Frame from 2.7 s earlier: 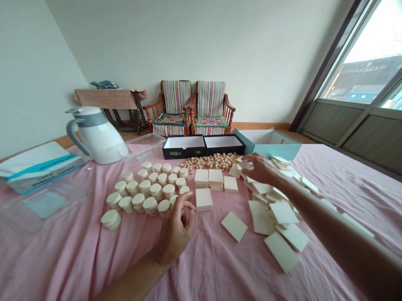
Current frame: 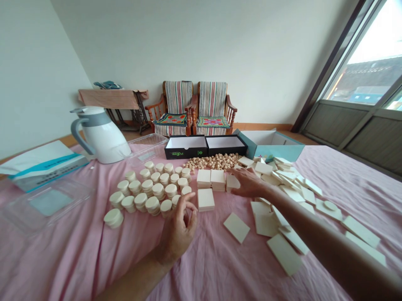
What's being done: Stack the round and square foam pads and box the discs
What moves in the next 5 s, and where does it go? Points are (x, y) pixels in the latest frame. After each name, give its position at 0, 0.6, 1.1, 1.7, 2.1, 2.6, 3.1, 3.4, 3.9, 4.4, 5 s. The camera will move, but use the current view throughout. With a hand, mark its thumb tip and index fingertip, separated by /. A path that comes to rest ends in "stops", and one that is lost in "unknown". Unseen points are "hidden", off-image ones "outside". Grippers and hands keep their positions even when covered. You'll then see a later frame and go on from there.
square foam pad: (237, 171) (237, 171) (236, 171) (235, 172) (233, 180) (233, 180) hidden hidden hidden hidden hidden
square foam pad: hidden (249, 185) (249, 185) (249, 185) (249, 185) (251, 181) (234, 175) stops
square foam pad: (246, 161) (246, 161) (246, 161) (246, 161) (246, 161) (246, 161) (246, 161) (246, 161) (245, 160) (247, 156) (233, 224)
right hand: (234, 190)/(227, 172) (243, 172)/(237, 164) (240, 178)/(239, 170) (240, 179)/(232, 168) (251, 178)/(241, 174) (255, 186)/(251, 180) (234, 179)/(238, 174) (230, 178)/(238, 175) (249, 164)/(249, 162) (252, 158)/(251, 160) (249, 211)/(243, 210)

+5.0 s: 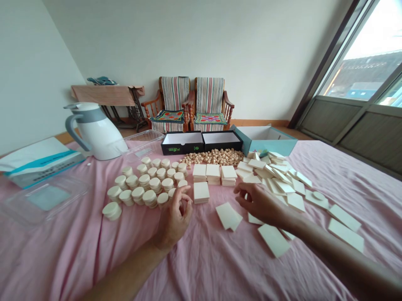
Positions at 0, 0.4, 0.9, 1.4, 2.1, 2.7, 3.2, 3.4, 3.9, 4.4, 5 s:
square foam pad: (225, 214) (226, 217) (227, 217) (229, 217) (214, 192) stops
right hand: (241, 201)/(236, 201) (242, 230)/(221, 208) (229, 230)/(218, 209) (244, 228)/(222, 209) (224, 203)/(216, 191) (243, 191)/(237, 195) (231, 190)/(223, 187) (229, 190)/(220, 184) (240, 180)/(238, 174) (250, 173)/(245, 168) (254, 164)/(259, 158)

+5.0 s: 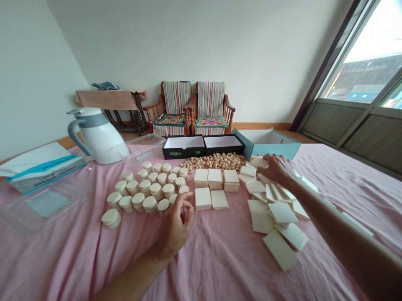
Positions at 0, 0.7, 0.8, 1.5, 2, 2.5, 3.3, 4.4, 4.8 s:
square foam pad: (259, 162) (217, 199) (219, 199) (218, 198) (218, 198) (218, 198) hidden hidden hidden
square foam pad: hidden hidden hidden hidden (276, 208) (232, 202) (220, 195) stops
left hand: (191, 209)/(191, 196) (191, 209)/(192, 196) (191, 209)/(192, 197) (190, 211)/(193, 195) (191, 208)/(189, 193) (190, 207)/(190, 194) (234, 231)/(244, 225) (208, 199)/(199, 188) (210, 208)/(198, 191)
right hand: (257, 168)/(262, 163) (216, 203)/(223, 195) (222, 203)/(226, 199) (230, 208)/(225, 199) (268, 205)/(278, 201) (235, 210)/(230, 197) (269, 171)/(266, 174) (267, 176)/(264, 179) (245, 191)/(242, 193)

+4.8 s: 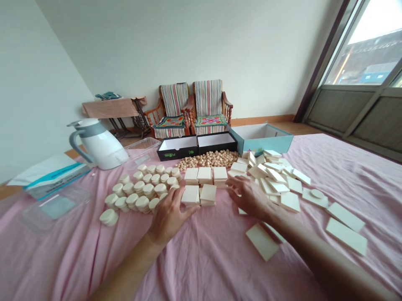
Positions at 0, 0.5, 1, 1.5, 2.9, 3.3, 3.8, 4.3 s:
square foam pad: (245, 210) (245, 210) (245, 210) (245, 210) hidden (212, 192) (207, 191) (207, 192)
left hand: (197, 205)/(187, 189) (191, 204)/(188, 190) (188, 203)/(189, 192) (209, 214)/(212, 211) (237, 213)/(242, 203) (216, 202)/(215, 187) (211, 201)/(211, 183) (255, 222)/(264, 205)
right hand: (231, 187)/(229, 189) (209, 200)/(208, 193) (212, 203)/(202, 189) (251, 168)/(249, 169) (258, 167)/(256, 168) stops

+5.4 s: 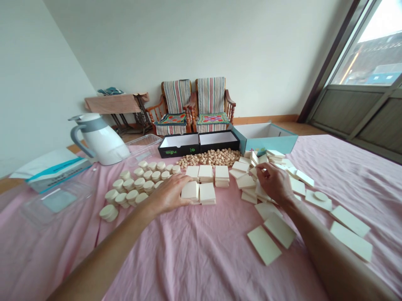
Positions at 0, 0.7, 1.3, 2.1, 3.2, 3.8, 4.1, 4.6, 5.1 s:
square foam pad: (264, 245) (264, 245) (263, 242) hidden (211, 184) (207, 188) stops
square foam pad: hidden hidden hidden hidden hidden hidden hidden (243, 163) (235, 169)
left hand: (192, 201)/(194, 183) (203, 201)/(206, 181) (269, 261)/(261, 227) (244, 222)/(244, 206) (207, 195)/(208, 179) (212, 223)/(219, 224) (198, 218)/(205, 220) (194, 210)/(200, 213) (191, 210)/(197, 211)
right hand: (258, 170)/(256, 171) (258, 170)/(256, 171) (259, 170)/(257, 170) (260, 168)/(257, 170) (261, 168)/(258, 169) (258, 171)/(254, 171) (254, 169)/(246, 164) (247, 168)/(237, 159) (229, 172)/(240, 173)

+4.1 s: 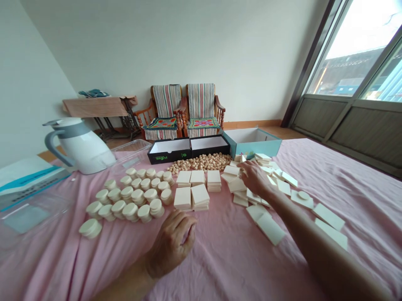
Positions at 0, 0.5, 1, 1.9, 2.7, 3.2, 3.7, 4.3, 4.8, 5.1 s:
square foam pad: hidden (234, 168) (226, 173) (217, 201) (216, 202) hidden hidden hidden hidden hidden
square foam pad: hidden hidden hidden (228, 175) (229, 181) (216, 202) (217, 203) hidden hidden hidden
square foam pad: hidden hidden hidden (237, 185) hidden hidden (233, 188) (220, 202) (216, 200) (216, 200)
left hand: (191, 226)/(198, 228) (187, 218)/(193, 221) (184, 218)/(190, 219) stops
right hand: (245, 173)/(237, 169) (238, 172)/(228, 164) (221, 177)/(232, 177) (222, 210)/(216, 194) (227, 187)/(228, 178) (224, 204)/(217, 194) (235, 193)/(231, 185) (218, 203)/(221, 194) (227, 215)/(236, 222) (225, 216)/(219, 225)

